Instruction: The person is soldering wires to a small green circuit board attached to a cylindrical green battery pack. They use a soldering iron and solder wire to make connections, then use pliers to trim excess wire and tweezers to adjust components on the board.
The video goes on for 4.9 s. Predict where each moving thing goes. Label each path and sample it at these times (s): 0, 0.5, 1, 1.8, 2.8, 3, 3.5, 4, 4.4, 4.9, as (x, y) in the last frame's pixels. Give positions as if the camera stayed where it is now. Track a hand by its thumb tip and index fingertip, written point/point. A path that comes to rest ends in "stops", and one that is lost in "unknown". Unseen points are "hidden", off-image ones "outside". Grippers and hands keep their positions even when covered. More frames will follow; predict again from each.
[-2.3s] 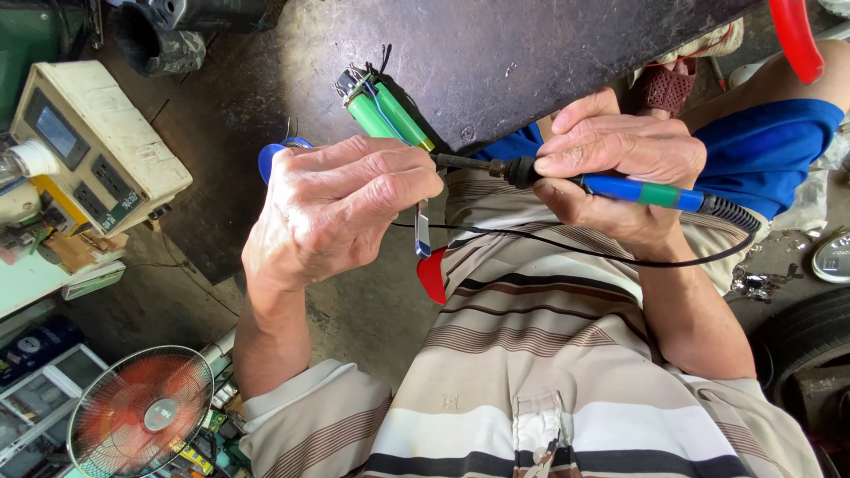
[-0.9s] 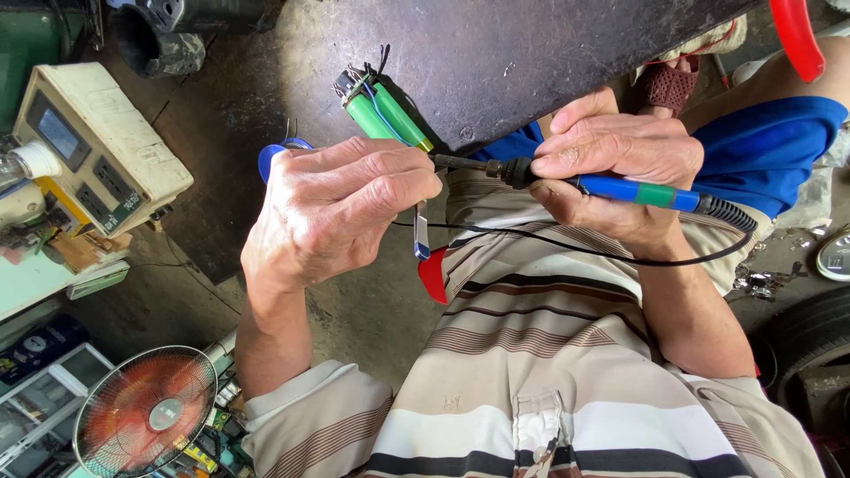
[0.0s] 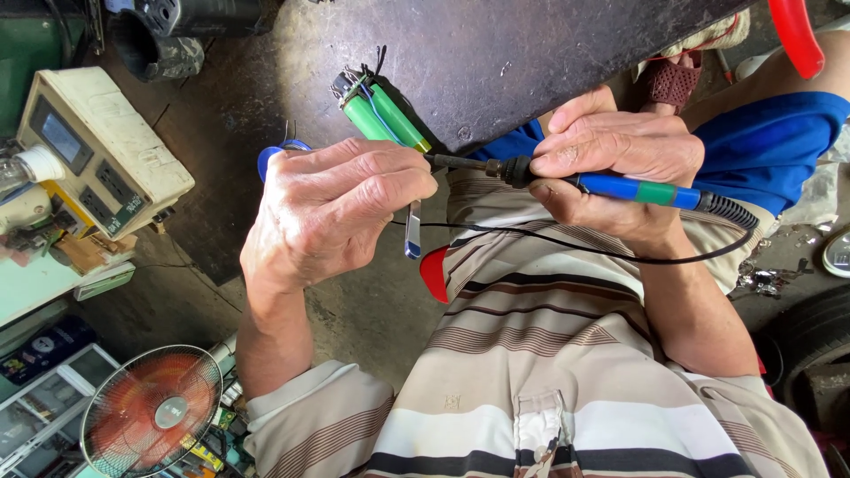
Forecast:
blue soldering iron: (579, 182) (579, 181) (581, 180) (581, 180) (589, 175) (591, 169) (587, 165) stops
right hand: (528, 176)/(541, 166) (527, 175)/(542, 168) (530, 172)/(543, 164) (529, 173)/(541, 165) (535, 175)/(551, 153) (552, 162)/(562, 142) (561, 155)/(567, 137) stops

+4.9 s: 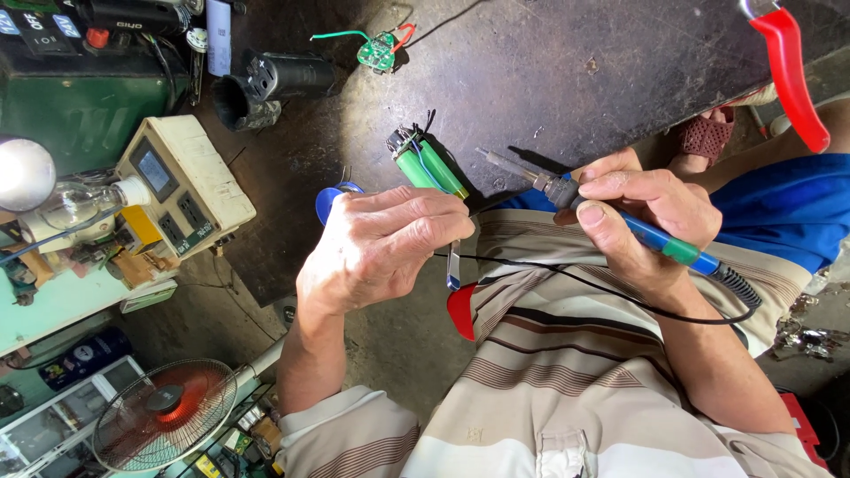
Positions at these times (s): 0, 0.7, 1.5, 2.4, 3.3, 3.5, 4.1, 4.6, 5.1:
blue soldering iron: (610, 214) (609, 214) (611, 213) (608, 213) (185, 2) outside hidden hidden hidden
metal tweezers with blue end: (454, 256) (454, 255) (453, 247) (326, 194) (542, 93) stops
left hand: (425, 214)/(462, 229) (420, 214)/(459, 227) (423, 217)/(455, 226) (310, 232)/(302, 206) (366, 393)/(401, 360) (287, 346)/(288, 324) (217, 261)/(184, 248) (245, 299)/(231, 299) (336, 212)/(267, 197)
right hand: (589, 207)/(594, 191) (590, 205)/(596, 188) (588, 202)/(596, 188) (595, 224)/(605, 193) outside outside unknown

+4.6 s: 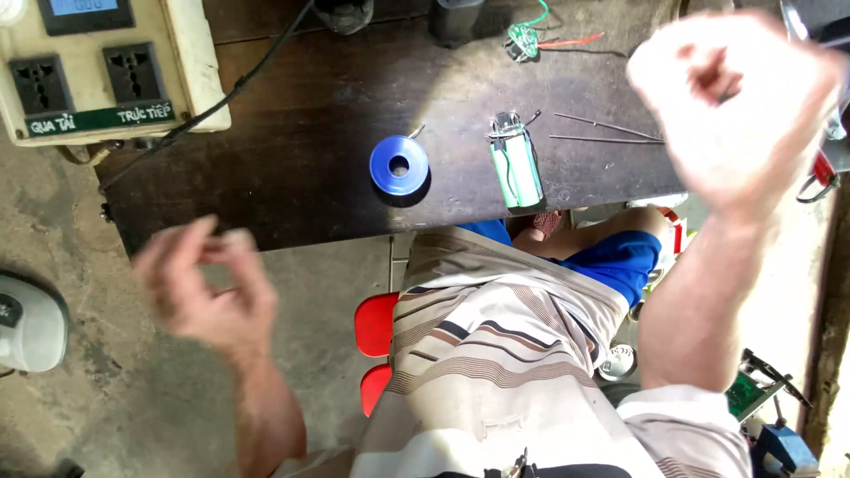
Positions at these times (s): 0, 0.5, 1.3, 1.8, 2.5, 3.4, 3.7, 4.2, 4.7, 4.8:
green battery pack with circuit board: (514, 165) (509, 160) (537, 194) (540, 191) (544, 206) (541, 199) (541, 199) (538, 204) (527, 179) (515, 176)
left hand: (224, 230)/(206, 223) (422, 159)/(376, 106) (535, 218)/(538, 155) (535, 212)/(541, 161) (539, 236)/(522, 169) (547, 221)/(547, 181) (558, 219)/(561, 178) (558, 219)/(570, 182) (537, 194)/(541, 154) (528, 192)/(523, 152)
right hand: (645, 61)/(632, 75) (488, 185)/(532, 163) (515, 211)/(540, 156) (547, 208)/(567, 172) (564, 203)/(575, 198) (572, 200)/(577, 192) (569, 193)/(574, 188) (569, 195)/(573, 193) (569, 200)/(579, 183) (614, 187)/(617, 182)

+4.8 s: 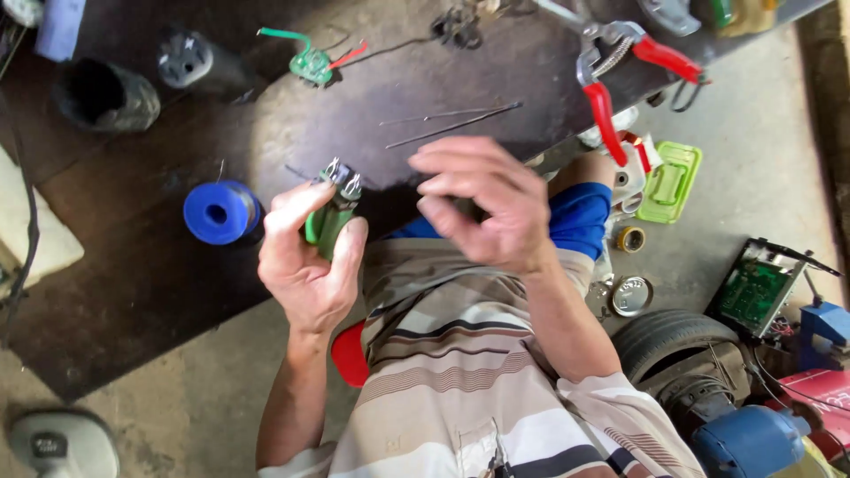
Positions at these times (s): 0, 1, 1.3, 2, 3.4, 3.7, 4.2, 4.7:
green battery pack with circuit board: (332, 210) (354, 206) (359, 203) (396, 188) stops
green and yellow needle-nose pliers: (724, 11) hidden hidden (524, 238) (500, 230) (501, 229) (497, 227) (504, 224)
left hand: (359, 218)/(327, 185) (365, 193)/(357, 178) (358, 207)/(383, 187) (407, 203)/(413, 191) (406, 203)/(403, 194) (405, 202)/(404, 192) (407, 205)/(404, 192) (398, 204)/(404, 195)
right hand: (424, 189)/(426, 183) outside (737, 149)/(713, 182) (508, 293)/(494, 287) (473, 287)/(500, 305) (474, 285)/(499, 302) (470, 287)/(494, 297) (465, 287)/(494, 284)

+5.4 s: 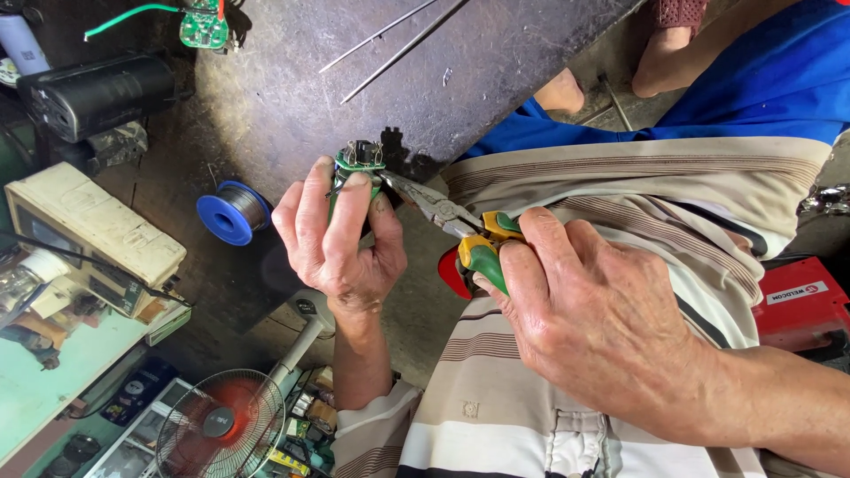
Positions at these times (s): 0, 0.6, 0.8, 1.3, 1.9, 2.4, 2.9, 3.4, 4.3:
green battery pack with circuit board: (357, 182) (360, 186) (361, 186) (309, 207) (381, 256) (435, 290) (449, 290) (459, 295) (452, 277)
left hand: (369, 193)/(362, 181) (370, 198)/(353, 177) (369, 195)/(353, 178) (311, 224)/(272, 201) (389, 278)/(378, 214) (433, 286)/(433, 256) (469, 300)/(453, 268) (475, 291)/(463, 266) (467, 282)/(442, 252)
right hand: (489, 275)/(530, 276) (541, 264)/(541, 285) (499, 272)/(541, 265) outside (534, 225)/(532, 169) (461, 301)/(438, 257) (457, 310)/(442, 272) (461, 317)/(445, 283) (471, 286)/(454, 223)

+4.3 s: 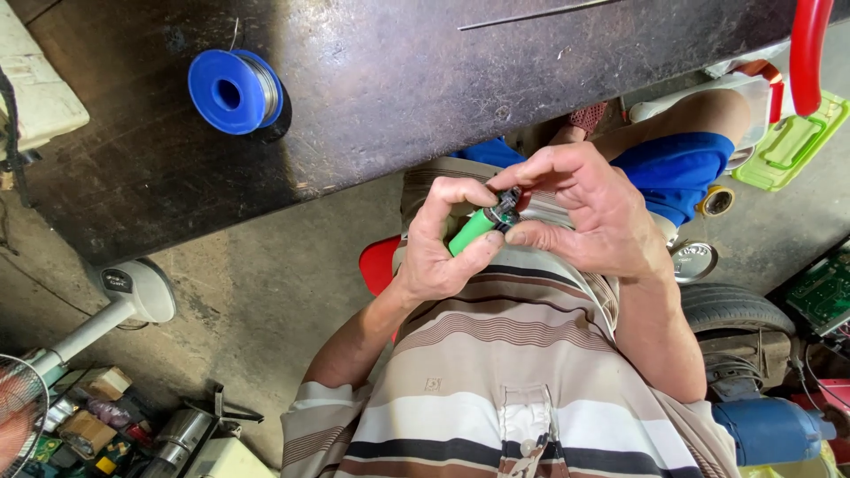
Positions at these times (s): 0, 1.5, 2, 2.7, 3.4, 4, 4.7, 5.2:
green battery pack with circuit board: (483, 224) (416, 27) (419, 17) (443, 16) (450, 9) (449, 37) (434, 48) (438, 40)
metal tweezers with blue end: (545, 12) hidden hidden outside (657, 18) (534, 4) (641, 13) (588, 121)
left hand: (487, 235)/(476, 200) (433, 68)/(412, 57) (432, 63)/(421, 7) (481, 62)/(423, 21) (476, 44)/(400, 10) (468, 92)/(414, 41) (456, 62)/(405, 42) (472, 66)/(422, 46)
right hand: (504, 234)/(518, 169) (436, 49)/(432, 7) (439, 41)/outside outside outside (479, 4)/(494, 25) outside (533, 141)/(552, 91)

